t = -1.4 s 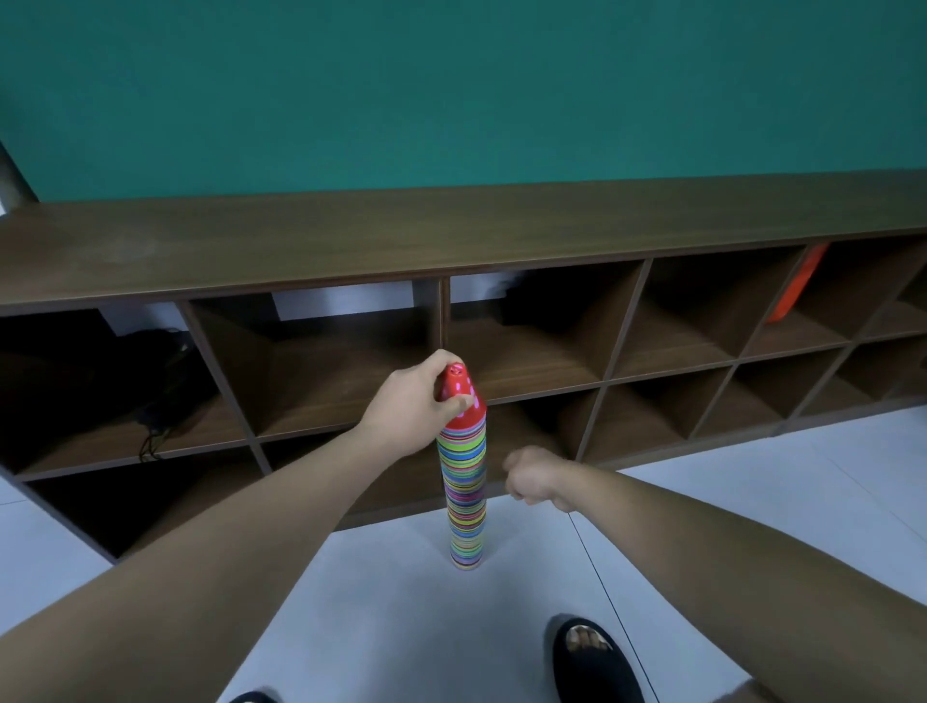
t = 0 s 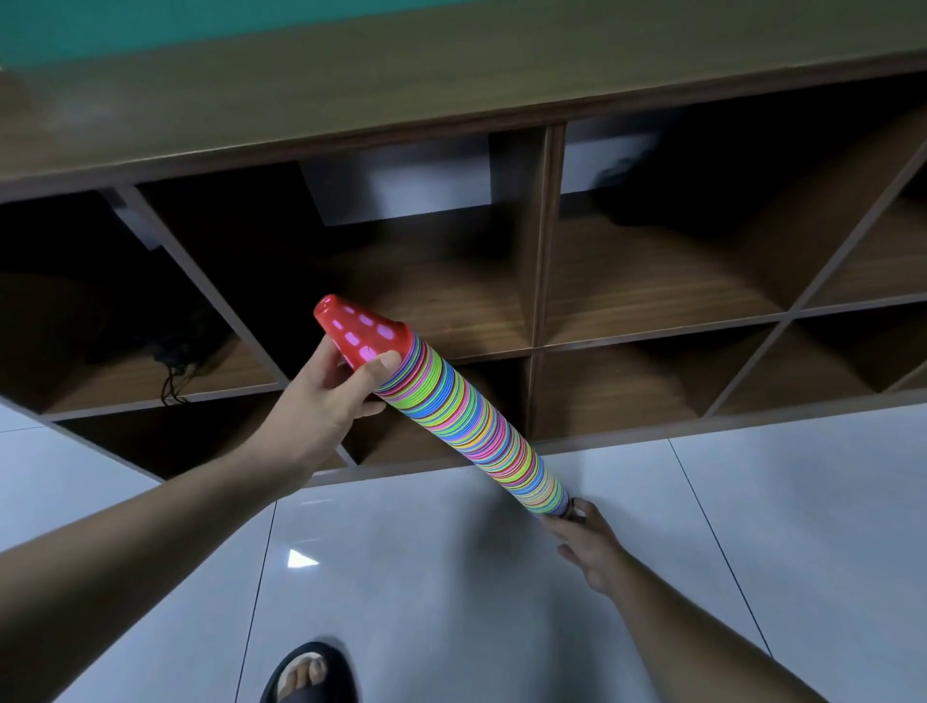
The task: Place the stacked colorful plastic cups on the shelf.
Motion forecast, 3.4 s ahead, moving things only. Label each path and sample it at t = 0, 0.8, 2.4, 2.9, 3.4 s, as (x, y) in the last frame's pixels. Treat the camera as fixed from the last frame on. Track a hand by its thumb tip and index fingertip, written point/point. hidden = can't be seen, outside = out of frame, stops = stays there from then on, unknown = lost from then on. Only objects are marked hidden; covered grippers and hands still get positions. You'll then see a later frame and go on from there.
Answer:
stack of colorful plastic cups: (466, 428) (473, 373) outside outside outside
left hand: (394, 355)/(383, 329) (269, 234)/(276, 205) unknown
right hand: (536, 521)/(549, 513) (639, 515)/(648, 489) outside outside outside

